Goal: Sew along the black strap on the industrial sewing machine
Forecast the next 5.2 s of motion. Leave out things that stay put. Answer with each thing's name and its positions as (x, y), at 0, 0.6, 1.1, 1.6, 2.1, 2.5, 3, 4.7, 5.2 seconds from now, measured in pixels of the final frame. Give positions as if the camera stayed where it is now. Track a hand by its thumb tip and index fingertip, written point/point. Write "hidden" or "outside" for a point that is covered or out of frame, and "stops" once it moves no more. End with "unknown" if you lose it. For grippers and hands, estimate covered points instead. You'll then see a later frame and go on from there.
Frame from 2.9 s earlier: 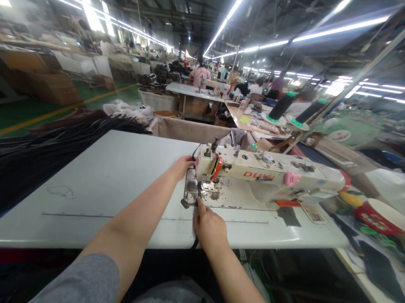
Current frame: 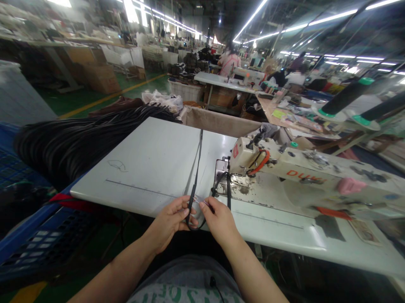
black strap: (190, 205) (191, 210) (227, 205) (227, 205) (227, 205) (227, 205) (224, 214) (226, 221) (227, 221)
pink thread snips: (200, 203) (210, 199) (222, 205) (285, 192) (298, 188) stops
loose black thread: hidden (204, 187) (192, 197) (171, 180) (155, 168) stops
left hand: (194, 207)/(195, 200) (195, 211)/(197, 202) (188, 169)/(189, 154) (174, 163)/(157, 152) (204, 198)/(203, 199) (213, 259)/(211, 260) (223, 249)/(223, 249) (226, 197)/(229, 196) (227, 195)/(233, 190)
right hand: (202, 202)/(203, 212) (208, 200)/(208, 207) (220, 204)/(219, 211) (282, 194)/(279, 189) (328, 181)/(335, 168) (314, 159)/(317, 152) (242, 246)/(235, 249) unknown

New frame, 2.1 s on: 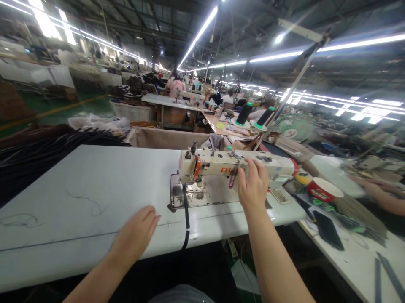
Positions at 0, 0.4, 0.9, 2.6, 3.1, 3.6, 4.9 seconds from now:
black strap: (187, 215) (187, 215) (185, 226) (189, 232) stops
left hand: (159, 217)/(160, 219) (178, 279)/(177, 282) (186, 262)/(188, 262) (184, 207)/(187, 206) (184, 205)/(189, 199) (184, 208)/(188, 204) (184, 208)/(187, 204)
right hand: (241, 169)/(244, 159) (232, 156)/(234, 151) (201, 249)/(198, 255) unknown

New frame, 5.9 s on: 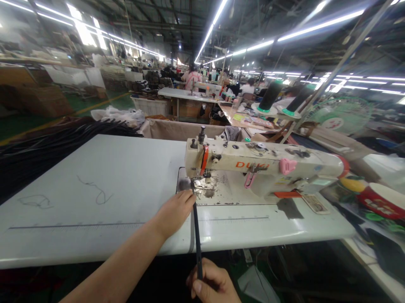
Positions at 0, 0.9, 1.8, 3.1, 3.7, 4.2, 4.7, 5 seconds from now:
right hand: (193, 283)/(190, 298) (195, 269)/(188, 287) (195, 271)/(185, 292) (195, 248)/(189, 262) (198, 254)/(190, 273) (196, 257)/(188, 276) (193, 265)/(187, 284) (193, 267)/(189, 273)

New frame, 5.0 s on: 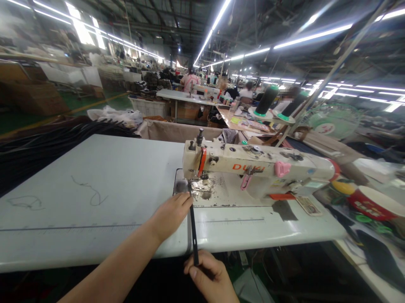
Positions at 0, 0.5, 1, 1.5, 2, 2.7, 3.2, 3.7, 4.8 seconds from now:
right hand: (189, 269)/(185, 275) (192, 261)/(184, 281) (191, 267)/(182, 287) (191, 267)/(183, 288) (191, 270)/(183, 291) (191, 257)/(183, 270) (191, 267)/(183, 284) (191, 265)/(184, 284) (188, 266)/(183, 275)

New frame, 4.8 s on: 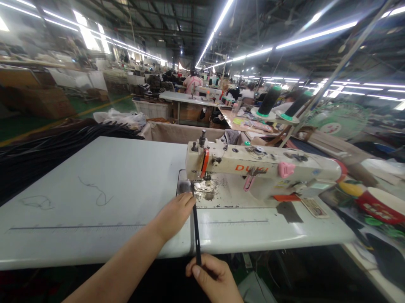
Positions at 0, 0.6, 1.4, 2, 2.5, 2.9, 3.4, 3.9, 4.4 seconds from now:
right hand: (191, 267)/(186, 276) (195, 266)/(188, 282) (195, 266)/(187, 285) (196, 267)/(188, 278) (195, 274)/(190, 288) (196, 263)/(187, 274) (196, 266)/(188, 283) stops

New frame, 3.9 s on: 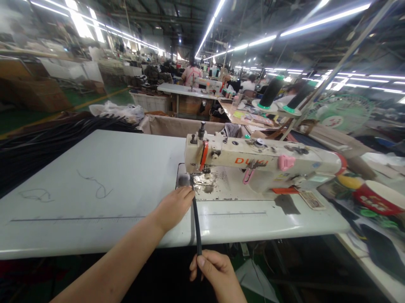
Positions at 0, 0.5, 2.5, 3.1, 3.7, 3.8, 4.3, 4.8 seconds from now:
left hand: (191, 200)/(194, 199) (192, 198)/(197, 191) (191, 199)/(196, 196) (191, 199)/(195, 196) (191, 199)/(195, 196) (190, 199)/(195, 196) (191, 199)/(195, 197) (191, 198)/(197, 192)
right hand: (196, 254)/(189, 272) (196, 255)/(188, 271) (197, 254)/(188, 268) (196, 260)/(192, 279) (183, 277)/(181, 287) (176, 300)/outside (196, 267)/(189, 287) (191, 270)/(187, 292)

